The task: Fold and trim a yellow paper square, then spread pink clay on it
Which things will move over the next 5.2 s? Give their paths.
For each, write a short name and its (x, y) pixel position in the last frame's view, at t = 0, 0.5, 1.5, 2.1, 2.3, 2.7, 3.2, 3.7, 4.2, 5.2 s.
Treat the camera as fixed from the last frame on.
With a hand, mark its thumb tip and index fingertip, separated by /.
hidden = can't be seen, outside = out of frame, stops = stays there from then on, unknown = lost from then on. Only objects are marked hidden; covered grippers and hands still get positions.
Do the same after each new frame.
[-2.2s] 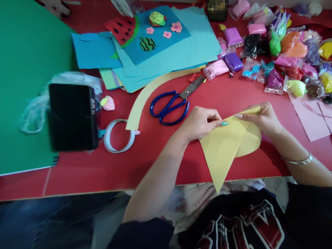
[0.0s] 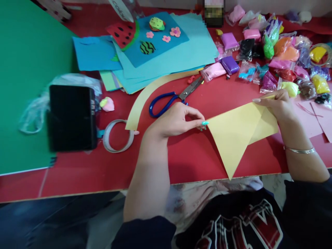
yellow paper sheet: (239, 131) (233, 126) (233, 107) (228, 104) (228, 144) (224, 144) (223, 145) (233, 154) (246, 177) (280, 241)
left hand: (205, 122)/(203, 125) (217, 115)/(212, 113) (223, 120)/(217, 93) (191, 126)/(211, 115) (187, 156)/(205, 148) (212, 164)/(206, 141) (195, 155)/(180, 134) (198, 173)/(182, 146) (182, 188)/(192, 183) (170, 215)/(180, 209)
right hand: (256, 98)/(261, 99) (255, 97)/(257, 99) (247, 100)/(249, 96) (277, 119)/(262, 114) (273, 155)/(253, 151) (218, 157)/(211, 134) (219, 157)/(212, 134) (236, 164)/(227, 151) (233, 209)/(224, 180) (284, 194)/(272, 184)

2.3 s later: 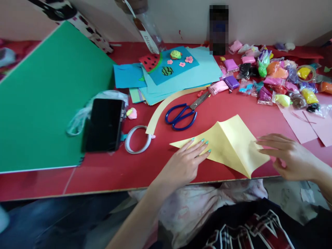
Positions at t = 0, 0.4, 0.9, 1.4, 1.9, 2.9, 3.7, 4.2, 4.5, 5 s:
yellow paper sheet: (231, 145) (227, 147) (227, 148) (236, 155) (248, 174) (273, 207) (231, 168) (235, 191) (246, 226) (237, 185)
left hand: (195, 156)/(211, 151) (217, 165)/(211, 145) (201, 156)/(189, 138) (204, 174)/(191, 148) (190, 187)/(199, 182) (188, 189)/(194, 187) (214, 180)/(213, 161) (215, 170)/(216, 154) (228, 193)/(227, 183) (228, 179)/(227, 180)
right hand: (271, 155)/(253, 151) (222, 159)/(216, 138) (223, 159)/(216, 138) (238, 165)/(230, 151) (237, 205)/(228, 176) (276, 176)/(267, 170) (239, 186)/(232, 151) (259, 178)/(240, 168) (266, 184)/(248, 182) (241, 183)/(241, 191)

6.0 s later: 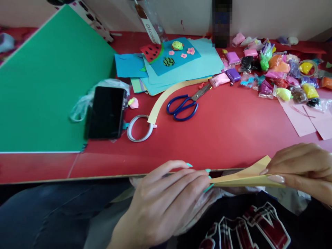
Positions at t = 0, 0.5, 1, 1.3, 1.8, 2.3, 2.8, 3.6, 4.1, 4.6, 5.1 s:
yellow paper sheet: (245, 178) (246, 175) (250, 183) (243, 145) (242, 178) (230, 150) (229, 151) (230, 152) stops
left hand: (203, 185)/(210, 182) (198, 174)/(196, 183) (202, 170)/(189, 172) (204, 150)/(201, 152) (219, 136)/(213, 139) (215, 135)/(211, 121) (219, 139)/(210, 122) (219, 140)/(211, 123) (218, 143)/(208, 125) stops
right hand: (276, 179)/(261, 184) (282, 169)/(272, 174) (293, 169)/(290, 168) (294, 162)/(304, 154) (285, 227)/(263, 204) (233, 140)/(229, 127) (231, 133)/(226, 118) (231, 134)/(225, 119) (234, 129)/(225, 118) (231, 131)/(224, 121) (230, 131)/(223, 120)

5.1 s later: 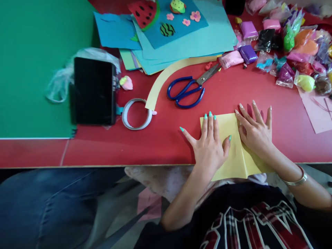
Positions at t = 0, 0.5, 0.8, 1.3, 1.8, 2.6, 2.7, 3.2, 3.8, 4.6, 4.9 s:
yellow paper sheet: (239, 149) (238, 148) (239, 148) (239, 154) (235, 146) (240, 140) (238, 137) (235, 140) (233, 146) (238, 132) (239, 134)
left hand: (227, 136)/(217, 117) (227, 136)/(218, 118) (229, 138)/(219, 117) (228, 140)/(220, 116) (223, 135)/(221, 115) (241, 94)/(235, 105) (240, 94)/(238, 100) (235, 106)/(234, 111) (237, 112)/(234, 118) (225, 98)/(225, 89) (233, 127)/(224, 104)
right hand: (241, 124)/(234, 111) (241, 124)/(233, 111) (242, 122)/(235, 110) (244, 125)/(243, 111) (237, 119)/(238, 125) (242, 113)/(247, 120) (242, 111)/(245, 113) (237, 107)/(240, 118) (236, 115)/(240, 122) (251, 99)/(243, 90) (245, 120)/(235, 106)

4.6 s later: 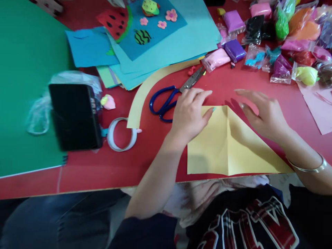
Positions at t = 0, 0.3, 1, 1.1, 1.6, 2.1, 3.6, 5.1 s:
yellow paper sheet: (229, 144) (231, 145) (231, 146) (231, 145) (231, 146) (230, 140) (233, 135) (239, 134)
left hand: (212, 106)/(212, 95) (224, 137)/(214, 111) (226, 137)/(215, 112) (225, 137)/(215, 112) (227, 136)/(215, 112) (221, 131)/(215, 110) (231, 142)/(218, 116) (229, 154)/(222, 131)
right hand: (241, 105)/(231, 94) (238, 127)/(226, 113) (234, 127)/(227, 109) (234, 127)/(227, 109) (234, 127)/(226, 108) (234, 124)/(225, 107) (237, 123)/(228, 108) (238, 135)/(231, 119)

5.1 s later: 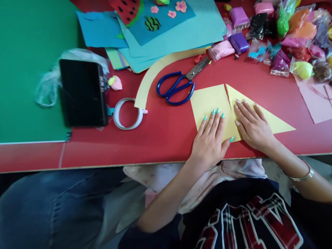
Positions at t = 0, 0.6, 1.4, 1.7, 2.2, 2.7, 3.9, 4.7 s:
yellow paper sheet: (240, 118) (263, 116) (258, 137) (258, 142) (255, 139) (250, 139) (259, 110) (284, 90)
left hand: (230, 137)/(224, 116) (228, 138)/(222, 116) (241, 164)/(244, 156) (245, 154)/(241, 131) (243, 158)/(241, 130) (226, 140)/(216, 119) (184, 91)/(177, 79) (195, 92)/(190, 81)
right hand: (239, 120)/(233, 106) (246, 120)/(246, 100) (258, 135)/(254, 121) (271, 111)/(269, 100) (255, 124)/(253, 104) (258, 124)/(267, 99) (270, 85)/(266, 86) (313, 67)/(317, 60)

